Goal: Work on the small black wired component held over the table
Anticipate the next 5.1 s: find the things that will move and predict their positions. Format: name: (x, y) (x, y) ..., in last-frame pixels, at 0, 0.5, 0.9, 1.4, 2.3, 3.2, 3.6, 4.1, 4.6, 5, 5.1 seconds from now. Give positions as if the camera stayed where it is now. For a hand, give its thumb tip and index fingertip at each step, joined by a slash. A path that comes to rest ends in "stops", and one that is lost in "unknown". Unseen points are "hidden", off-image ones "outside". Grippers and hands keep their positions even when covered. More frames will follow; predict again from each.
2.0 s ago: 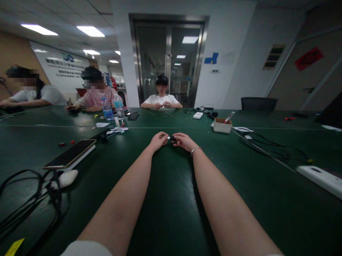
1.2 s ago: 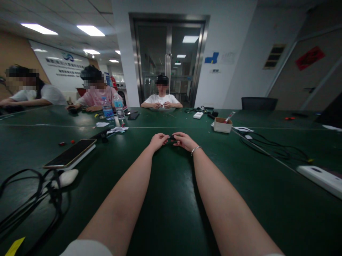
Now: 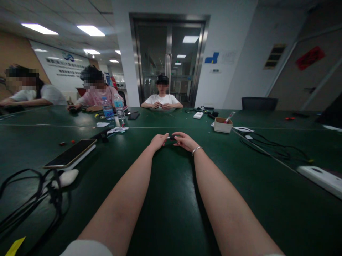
left hand: (169, 133)/(165, 142) (169, 134)/(166, 141) (169, 135)/(168, 138) stops

